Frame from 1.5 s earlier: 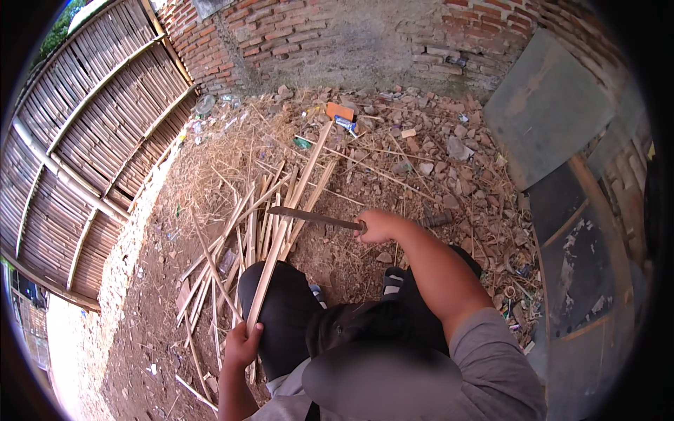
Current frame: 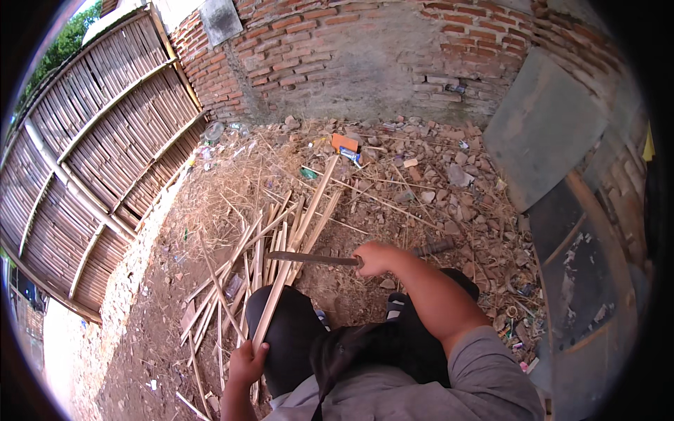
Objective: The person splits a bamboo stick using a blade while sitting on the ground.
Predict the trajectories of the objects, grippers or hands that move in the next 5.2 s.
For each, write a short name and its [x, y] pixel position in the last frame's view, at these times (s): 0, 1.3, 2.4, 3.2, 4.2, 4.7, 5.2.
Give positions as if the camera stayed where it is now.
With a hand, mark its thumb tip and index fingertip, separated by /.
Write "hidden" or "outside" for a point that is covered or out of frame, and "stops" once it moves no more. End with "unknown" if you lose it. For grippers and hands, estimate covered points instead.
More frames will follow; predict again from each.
long dark machete: [315, 259] [327, 238] [325, 239] [320, 250] [331, 225] [323, 241] [322, 242]
right hand: [360, 277]/[357, 266] [364, 266]/[366, 259] [361, 270]/[362, 262] [364, 269]/[363, 258] [368, 260]/[370, 254] [366, 269]/[365, 264] [365, 269]/[363, 263]

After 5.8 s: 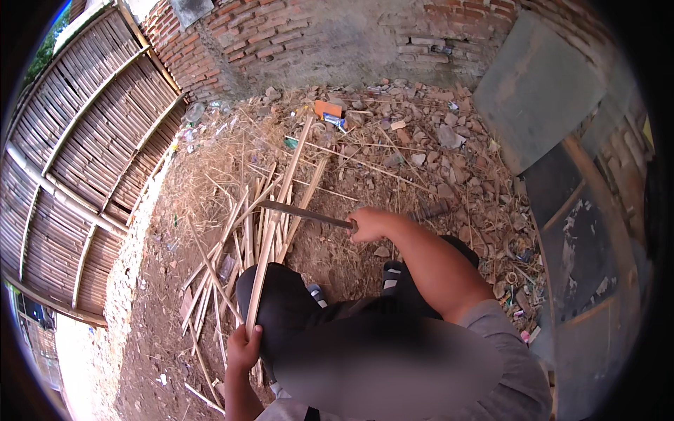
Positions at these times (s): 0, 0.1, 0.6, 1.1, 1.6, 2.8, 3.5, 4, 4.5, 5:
long dark machete: [307, 214] [307, 214] [304, 214] [313, 207] [321, 198] [327, 195] [345, 165] [304, 237] [303, 238] [307, 214]
long split bamboo strip: [270, 232] [269, 231] [267, 229] [268, 229] [271, 230] [266, 228] [277, 233] [283, 247] [284, 244] [286, 235]
right hand: [354, 240]/[352, 232] [353, 240]/[351, 229] [349, 243]/[349, 233] [362, 232]/[358, 220] [361, 231]/[362, 223] [361, 227]/[366, 216] [384, 200]/[388, 188] [350, 243]/[356, 230] [350, 245]/[351, 231] [351, 237]/[354, 224]

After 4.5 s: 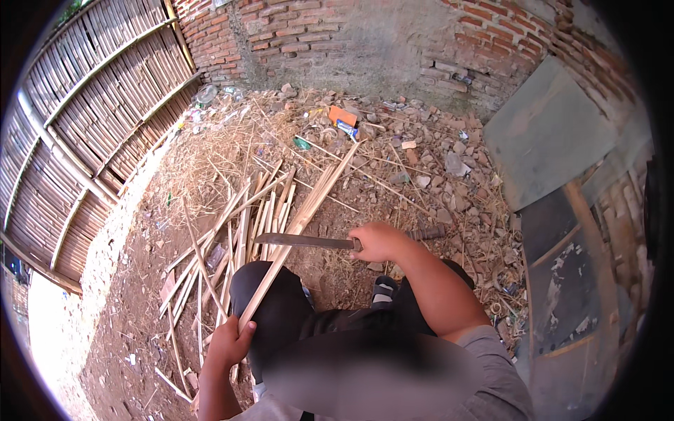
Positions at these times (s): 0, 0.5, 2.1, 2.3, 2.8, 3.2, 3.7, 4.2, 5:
long dark machete: [307, 241] [315, 218] [310, 238] [319, 222] [319, 218] stops

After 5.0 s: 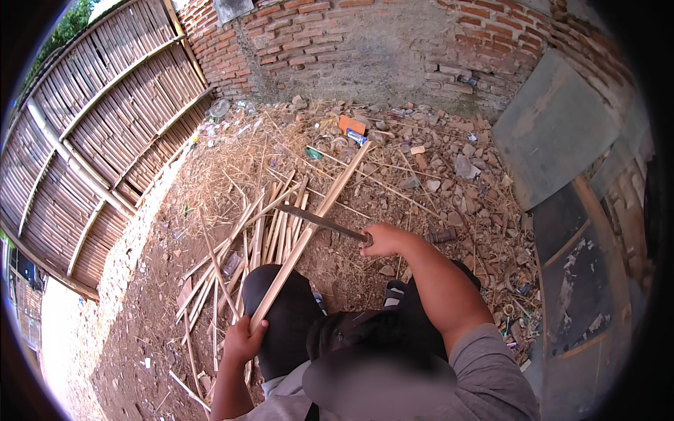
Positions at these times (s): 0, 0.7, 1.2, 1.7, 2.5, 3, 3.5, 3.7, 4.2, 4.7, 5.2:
long dark machete: [323, 222] [324, 223] [324, 223] [322, 223] [323, 232] [321, 232] [314, 237] [319, 227] [315, 250] [322, 232] [331, 220]
long split bamboo strip: [301, 242] [301, 241] [301, 241] [302, 239] [296, 238] [300, 237] [302, 244] [303, 242] [310, 255] stops

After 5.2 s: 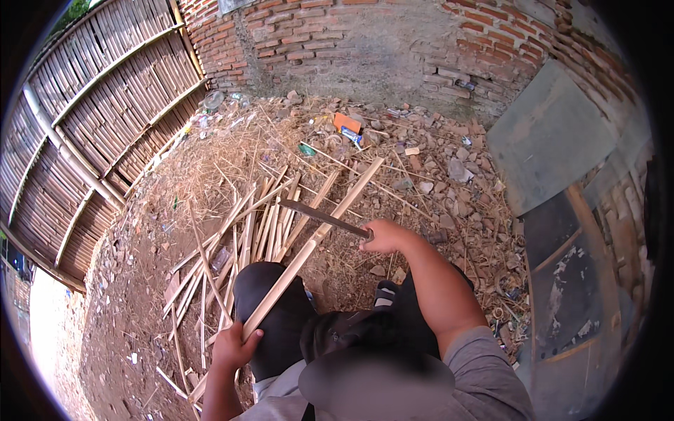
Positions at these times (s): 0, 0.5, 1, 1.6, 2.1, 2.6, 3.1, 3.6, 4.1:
long dark machete: [325, 218] [311, 235] [319, 221] [319, 222] [314, 225] [329, 210] [310, 223] [315, 215] [292, 258]
right hand: [361, 250]/[366, 238] [354, 263]/[353, 249] [360, 254]/[361, 243] [359, 255]/[359, 244] [357, 252]/[360, 241] [364, 246]/[368, 233] [354, 248]/[359, 237] [350, 244]/[360, 232] [345, 268]/[347, 258]

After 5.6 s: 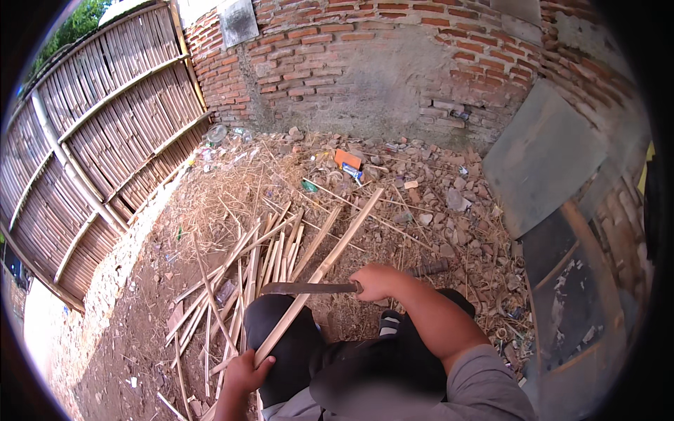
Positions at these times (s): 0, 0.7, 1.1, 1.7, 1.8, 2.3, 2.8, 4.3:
long dark machete: [311, 287] [307, 284] [325, 257] [322, 269] [315, 283] [316, 272] [323, 261] [334, 249]
right hand: [358, 299]/[358, 289] [355, 302]/[352, 289] [362, 289]/[364, 275] [361, 294]/[364, 282] [360, 303]/[359, 288] [355, 294]/[357, 279] [360, 290]/[362, 276] [366, 284]/[370, 273]

